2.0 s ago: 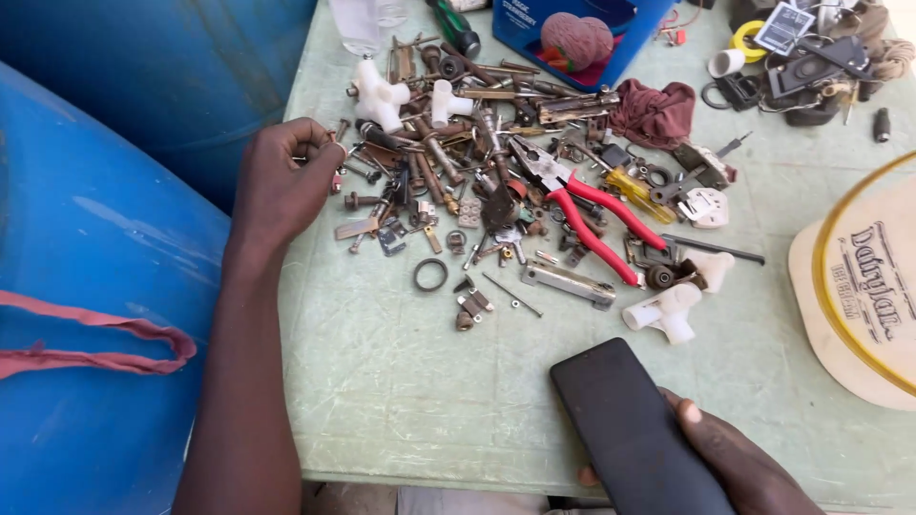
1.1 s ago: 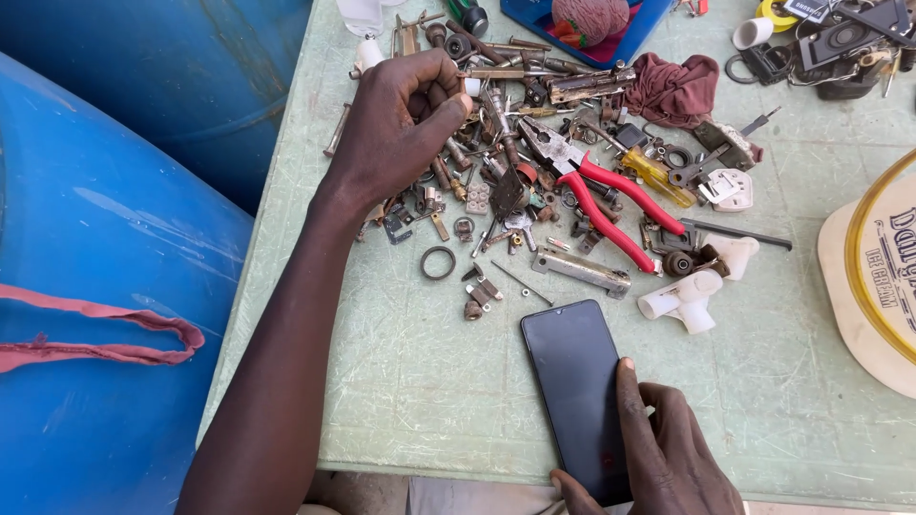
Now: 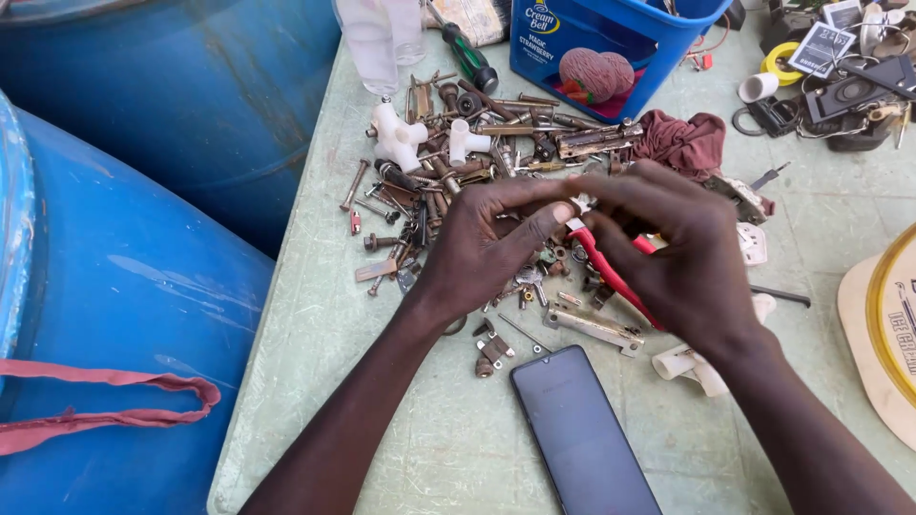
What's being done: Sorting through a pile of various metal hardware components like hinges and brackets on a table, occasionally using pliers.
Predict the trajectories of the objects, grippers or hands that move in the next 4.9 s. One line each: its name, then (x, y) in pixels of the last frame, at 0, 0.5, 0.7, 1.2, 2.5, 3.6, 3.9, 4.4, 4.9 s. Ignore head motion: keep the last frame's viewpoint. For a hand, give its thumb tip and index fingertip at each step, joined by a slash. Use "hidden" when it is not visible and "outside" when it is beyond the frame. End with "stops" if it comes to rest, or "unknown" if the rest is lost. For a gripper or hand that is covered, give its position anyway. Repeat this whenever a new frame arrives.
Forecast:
silver cylindrical metal fitting: hidden hidden hidden (510, 232) (539, 183) (534, 199) (535, 202) (526, 204) (535, 206)
left hand: (567, 212)/(578, 184) (512, 214)/(522, 178) (499, 192)/(506, 161) (469, 191)/(492, 162) (523, 189)/(532, 156) (508, 182)/(526, 199) (503, 180)/(522, 207) (496, 169)/(501, 220) (508, 165)/(510, 224)
right hand: (599, 216)/(579, 173) (574, 256)/(558, 252) (546, 269)/(524, 253) (543, 253)/(542, 251) (565, 170)/(550, 158) (552, 206)/(542, 204) (556, 210)/(541, 202) (547, 207)/(537, 223) (518, 229)/(506, 234)

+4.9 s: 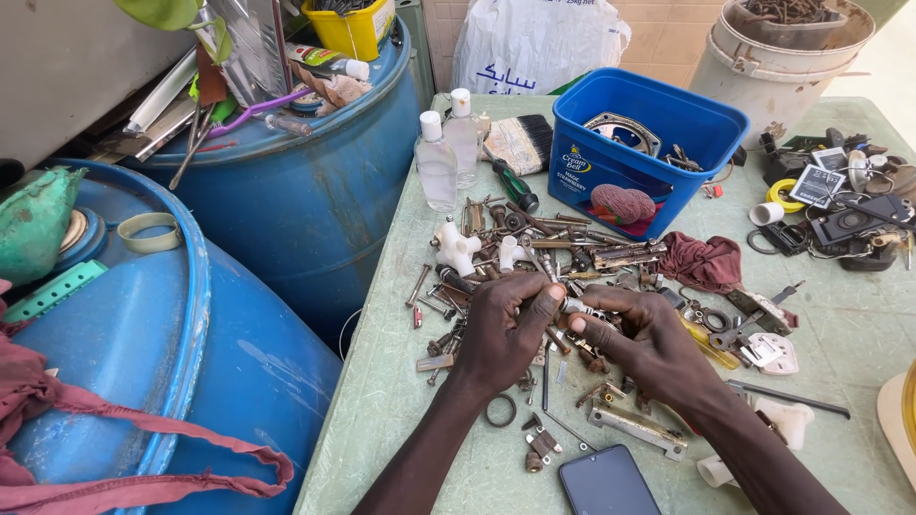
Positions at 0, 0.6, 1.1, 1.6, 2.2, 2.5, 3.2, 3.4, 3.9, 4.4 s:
silver cylindrical metal fitting: (577, 308) (693, 139) hidden hidden hidden hidden hidden hidden hidden hidden
left hand: (556, 276)/(556, 322) (531, 273)/(550, 279) (508, 268)/(528, 264) (519, 279)/(529, 266) (511, 281)/(526, 269) (521, 283)/(534, 276) (533, 319)/(543, 308) (522, 301)/(537, 284) (512, 294)/(525, 276) (509, 288)/(516, 269)
right hand: (563, 327)/(552, 330) (680, 151)/(667, 170) (675, 114)/(677, 115) (606, 319)/(615, 307) (584, 277)/(568, 264) (631, 283)/(615, 270) (650, 350)/(638, 347) (636, 356)/(608, 345) (626, 327)/(596, 310) (576, 258)/(562, 249)

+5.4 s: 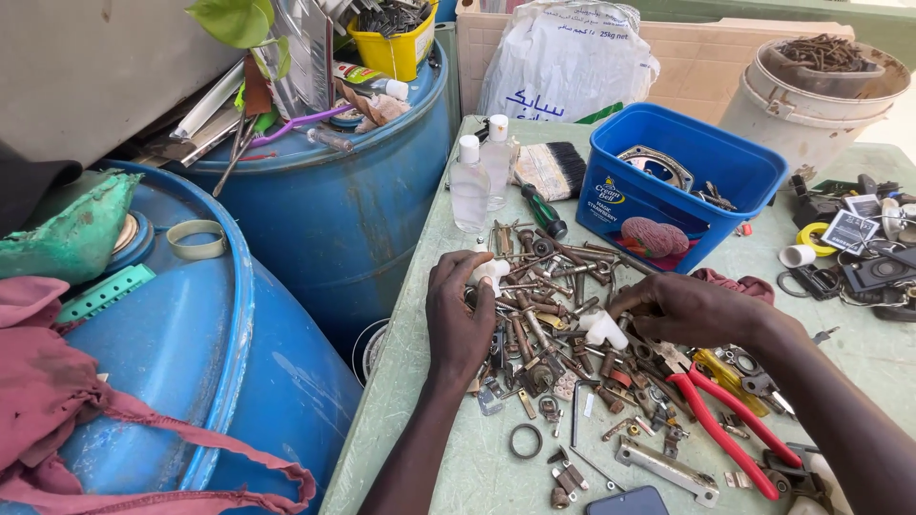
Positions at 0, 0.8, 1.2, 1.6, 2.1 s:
small silver bolt: hidden hidden (605, 228) (571, 235) (566, 286)
left hand: (484, 283)/(492, 256) (487, 283)/(508, 261) (488, 283)/(509, 260) (503, 283)/(518, 266) (505, 290)/(520, 283)
right hand: (633, 325)/(602, 323) (560, 263)/(547, 254) (599, 215)/(592, 224) (566, 249)/(567, 252) (576, 281)/(565, 285)

